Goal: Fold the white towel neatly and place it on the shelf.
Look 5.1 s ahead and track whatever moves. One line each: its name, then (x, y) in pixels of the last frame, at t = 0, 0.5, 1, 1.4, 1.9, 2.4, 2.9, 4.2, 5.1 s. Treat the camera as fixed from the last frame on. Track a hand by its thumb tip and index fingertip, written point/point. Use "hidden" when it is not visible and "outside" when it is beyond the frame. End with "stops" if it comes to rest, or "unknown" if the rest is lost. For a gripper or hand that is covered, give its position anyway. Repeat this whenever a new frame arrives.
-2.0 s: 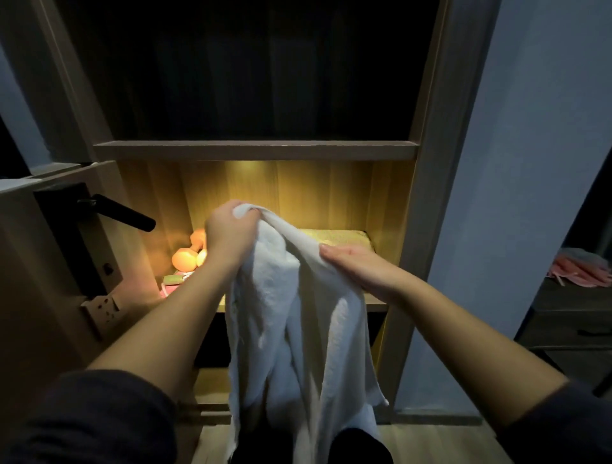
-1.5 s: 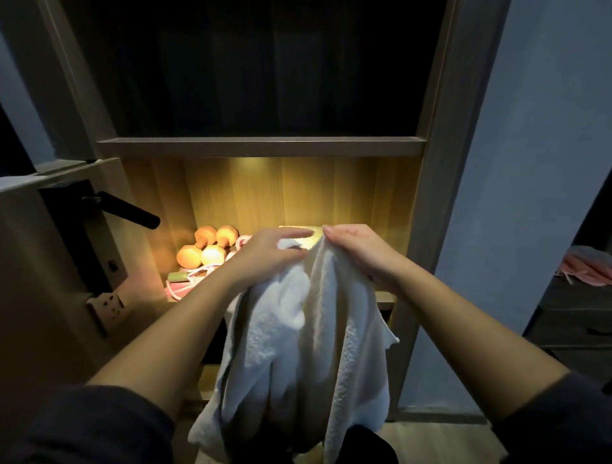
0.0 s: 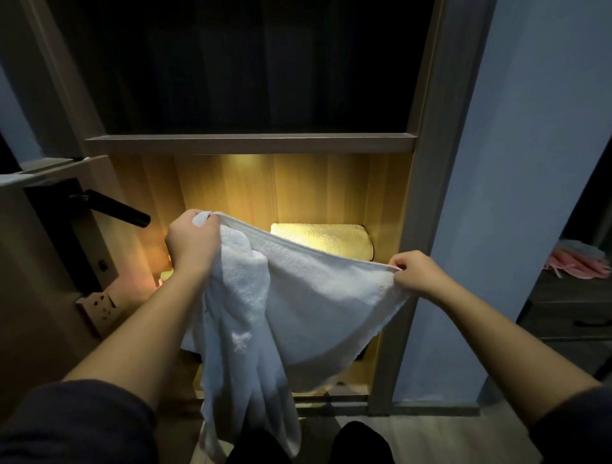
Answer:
white towel: (279, 316) (302, 325) (304, 327) (283, 325) (283, 344) (326, 319) outside (283, 430) (320, 459)
left hand: (209, 215)/(214, 216) (217, 219)/(222, 222) (212, 225)/(215, 225) (201, 230)/(204, 228) (241, 222)/(246, 226) (322, 167)/(322, 169) (307, 399)/(313, 404) (206, 379)/(205, 361) (317, 389)/(337, 388)
right hand: (399, 276)/(388, 282) (396, 245)/(393, 253) (399, 261)/(390, 260) (395, 284)/(398, 288) (336, 295)/(324, 292) (343, 184)/(332, 188) (325, 395)/(317, 405) (343, 388)/(340, 412) (322, 379)/(321, 382)

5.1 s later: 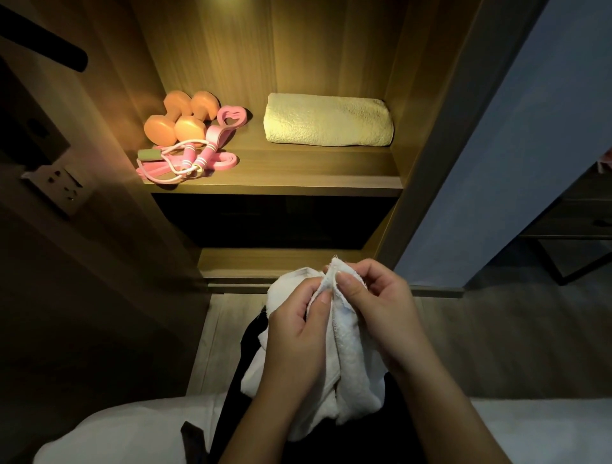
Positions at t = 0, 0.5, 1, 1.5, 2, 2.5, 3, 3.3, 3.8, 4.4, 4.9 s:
white towel: (330, 354) (336, 356) (336, 353) (342, 344) (339, 322) (314, 238) (370, 178) (395, 180) (408, 183) (433, 163) (420, 164)
left hand: (329, 285)/(355, 286) (337, 296)/(355, 303) (322, 301)/(329, 292) (343, 279)/(331, 296) (325, 245)/(322, 257) (324, 116)/(315, 129) (330, 138)/(354, 132) (359, 146)/(363, 143) (377, 135)/(388, 116) (418, 93)/(418, 123) (392, 82)/(378, 116)
right hand: (335, 274)/(334, 278) (344, 272)/(353, 265) (355, 277)/(352, 271) (340, 263)/(338, 255) (332, 225)/(339, 225) (331, 45)/(334, 47) outside outside outside outside outside

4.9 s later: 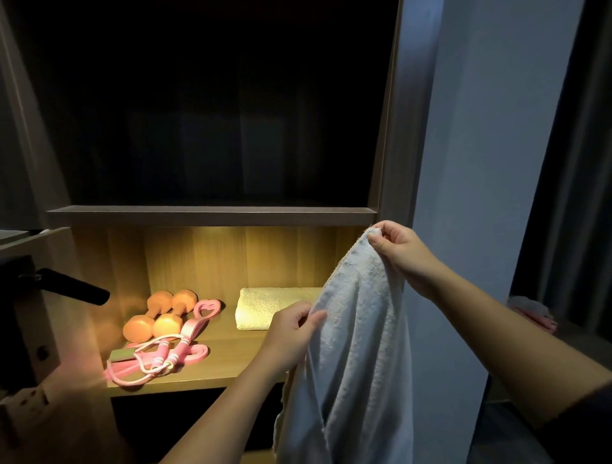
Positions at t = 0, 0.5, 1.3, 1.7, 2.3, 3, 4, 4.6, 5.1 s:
white towel: (352, 364) (353, 353) (333, 356) (302, 368) outside outside outside outside outside
left hand: (323, 308)/(319, 327) (310, 329)/(303, 341) (254, 302)/(258, 315) (255, 224)/(261, 251) (283, 463)/outside outside outside outside outside
right hand: (366, 232)/(363, 239) (381, 220)/(380, 226) (431, 216)/(427, 224) (428, 184)/(421, 196) (322, 424)/(328, 441) outside outside outside outside

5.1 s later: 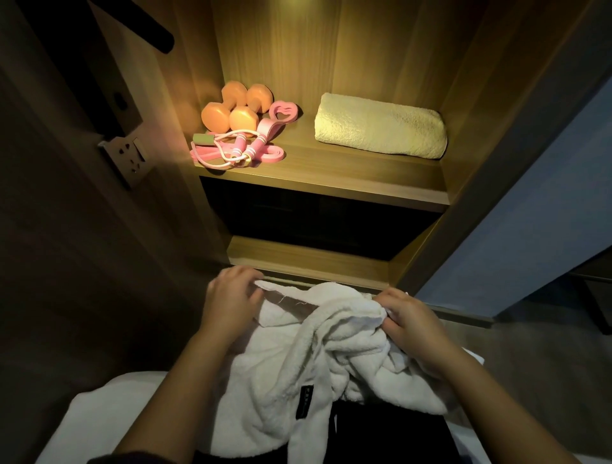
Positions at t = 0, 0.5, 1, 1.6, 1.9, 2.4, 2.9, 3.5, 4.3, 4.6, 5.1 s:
white towel: (320, 364) (323, 357) (323, 355) (315, 348) (310, 353) (311, 353) (318, 345) (316, 345) (324, 344) (334, 344) (350, 255)
left hand: (262, 285)/(266, 276) (292, 265)/(287, 275) (327, 313)/(310, 321) (318, 302)/(309, 308) (305, 308)/(298, 310) (285, 310)/(287, 315) (300, 306)/(310, 305) (285, 305)/(303, 307) (296, 308)/(301, 321) (280, 290)/(286, 306) (136, 104)/(150, 108)
right hand: (374, 314)/(363, 316) (375, 299)/(368, 299) (351, 314)/(344, 288) (310, 357)/(313, 346) (317, 363)/(312, 338) (328, 353)/(326, 331) (331, 302)/(333, 306) (323, 299)/(330, 311) (354, 320)/(353, 298) (402, 304)/(398, 311) outside

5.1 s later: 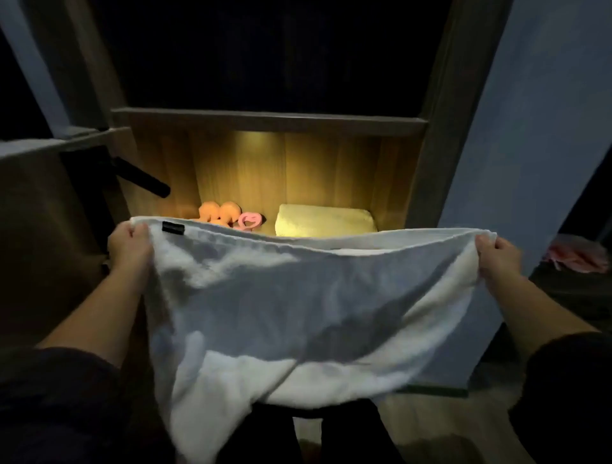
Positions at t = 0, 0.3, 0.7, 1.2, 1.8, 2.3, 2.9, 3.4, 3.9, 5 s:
white towel: (306, 320) (310, 295) (311, 283) (302, 289) (305, 293) (305, 305) (303, 295) (328, 282) (343, 313) (330, 316)
left hand: (139, 226)/(148, 227) (124, 206)/(127, 214) (142, 169)/(147, 174) (111, 204)/(117, 210) (123, 211)/(127, 219) (141, 203)/(151, 211) (303, 184)/(300, 190) (268, 308)/(266, 297) (224, 348)/(219, 349) (187, 386)/(183, 384)
right hand: (478, 235)/(473, 241) (490, 207)/(481, 221) (476, 177)/(467, 186) (483, 198)/(476, 211) (485, 211)/(477, 228) (462, 208)/(451, 219) (302, 207)/(302, 208) (382, 153)/(384, 171) (414, 188)/(413, 198) (425, 209)/(426, 219)

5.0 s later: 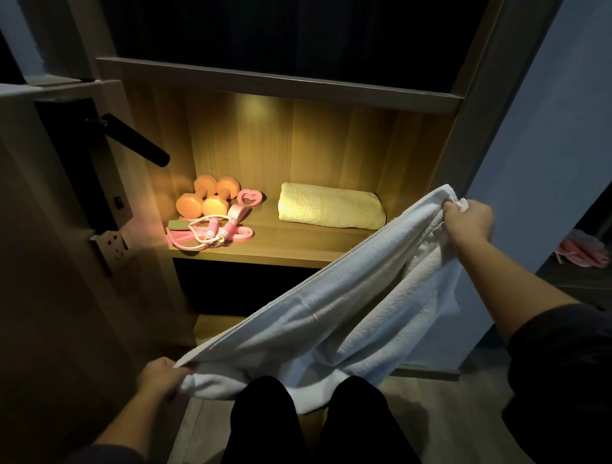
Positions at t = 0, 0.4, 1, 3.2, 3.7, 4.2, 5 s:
white towel: (344, 311) (342, 312) (345, 314) (305, 301) (318, 315) (339, 309) (300, 292)
left hand: (187, 381)/(181, 379) (178, 360)/(174, 361) (161, 361)/(160, 365) (115, 208)/(106, 208) (297, 195)/(288, 210) (354, 227)/(358, 225) (231, 160)/(233, 173)
right hand: (450, 201)/(450, 211) (448, 205)/(447, 217) (458, 209)/(456, 220) (461, 234)/(470, 249) (368, 203)/(369, 213) (355, 205)/(359, 218) (393, 330)/(399, 326)

